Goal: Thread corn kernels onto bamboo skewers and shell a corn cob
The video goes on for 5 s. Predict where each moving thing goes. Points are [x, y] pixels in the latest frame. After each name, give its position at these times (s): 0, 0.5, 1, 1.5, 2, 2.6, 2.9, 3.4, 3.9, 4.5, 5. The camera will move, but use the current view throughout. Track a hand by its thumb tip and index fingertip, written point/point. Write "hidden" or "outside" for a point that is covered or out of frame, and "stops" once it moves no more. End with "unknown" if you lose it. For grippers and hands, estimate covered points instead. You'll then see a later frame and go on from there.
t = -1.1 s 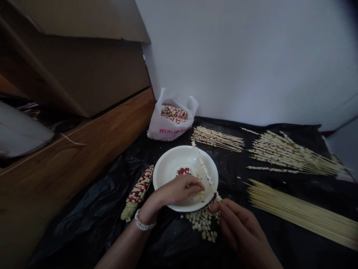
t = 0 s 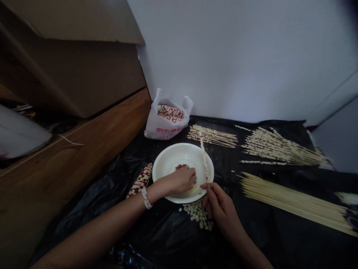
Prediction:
bamboo skewer threaded with corn kernels: [205, 162] [207, 160] [207, 160] [205, 160] [202, 161] [202, 161] [202, 162] [225, 153] [232, 141] [211, 128] hidden
left hand: [197, 177]/[195, 181] [203, 190]/[198, 199] [214, 240]/[227, 252] [181, 174]/[182, 176] [198, 193]/[197, 194] [198, 229]/[211, 236] [204, 227]/[214, 228] [198, 175]/[199, 171] [202, 185]/[207, 184] [200, 190]/[205, 189] [202, 193]/[208, 189]
right hand: [207, 187]/[201, 188] [208, 186]/[203, 190] [213, 184]/[207, 185] [213, 184]/[205, 185] [209, 184]/[202, 186] [209, 185]/[203, 186] [210, 185]/[203, 185] [227, 181]/[219, 181] [229, 147]/[224, 149] [222, 139]/[222, 135] [214, 139]/[214, 136]

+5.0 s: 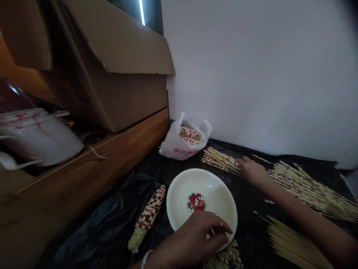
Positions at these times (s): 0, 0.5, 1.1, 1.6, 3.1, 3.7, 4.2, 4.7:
purple and white corn cob: [148, 217] [144, 224] [191, 173] [220, 189] [224, 202] [218, 205] [221, 201] [216, 199]
right hand: [234, 168]/[234, 164] [154, 220]/[145, 218] [180, 174]/[181, 164] [217, 203]/[218, 181] [229, 219]/[226, 191] [221, 224]/[220, 193] [234, 222]/[221, 191] [213, 210]/[206, 187]

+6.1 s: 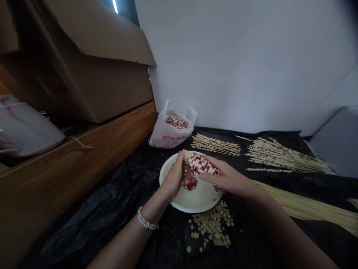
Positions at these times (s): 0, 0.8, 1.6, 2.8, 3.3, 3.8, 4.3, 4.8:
right hand: [198, 175]/[194, 157] [199, 173]/[195, 158] [197, 176]/[193, 157] [200, 178]/[193, 160] [199, 180]/[193, 166] [200, 175]/[197, 161] [202, 173]/[198, 166] [199, 175]/[194, 165]

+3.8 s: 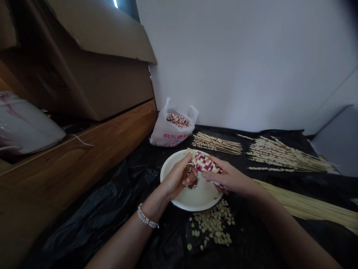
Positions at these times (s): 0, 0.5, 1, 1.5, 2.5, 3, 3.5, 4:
left hand: [194, 158]/[197, 172] [194, 160]/[195, 170] [194, 156]/[195, 170] [193, 155]/[195, 167] stops

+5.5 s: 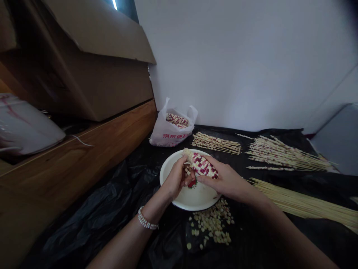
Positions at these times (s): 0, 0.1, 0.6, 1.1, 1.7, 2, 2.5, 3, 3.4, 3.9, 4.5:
left hand: [188, 156]/[194, 169] [190, 155]/[194, 171] [195, 169]/[194, 169] [194, 162]/[193, 167] [192, 156]/[196, 172] [190, 160]/[193, 172] [190, 161]/[192, 170] [189, 164]/[193, 169] [191, 167]/[191, 171] [189, 158]/[192, 166] [192, 162]/[190, 160]
right hand: [199, 176]/[194, 157] [200, 177]/[195, 158] [199, 177]/[195, 161] [200, 176]/[196, 157] [201, 177]/[197, 158] [199, 178]/[194, 157] [202, 177]/[198, 156] [202, 175]/[199, 153] [205, 176]/[196, 157] [204, 174]/[199, 153] [204, 173]/[202, 153]

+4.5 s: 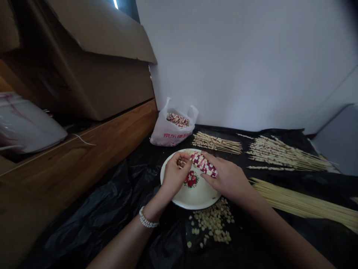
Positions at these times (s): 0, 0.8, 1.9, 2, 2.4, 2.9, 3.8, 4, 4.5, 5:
left hand: [193, 161]/[191, 159] [190, 163]/[190, 162] [189, 163]/[190, 162] [188, 164]/[190, 163] [187, 166]/[189, 166] [188, 166]/[188, 165] [193, 163]/[189, 166] [194, 168]/[191, 164] [193, 161]/[191, 157] [193, 164]/[190, 156]
right hand: [205, 172]/[202, 152] [205, 173]/[201, 153] [203, 174]/[199, 154] [204, 175]/[199, 155] [204, 177]/[195, 157] [205, 176]/[199, 158] [204, 169]/[199, 155] [205, 169]/[201, 154] [204, 173]/[199, 154] [202, 174]/[197, 156]

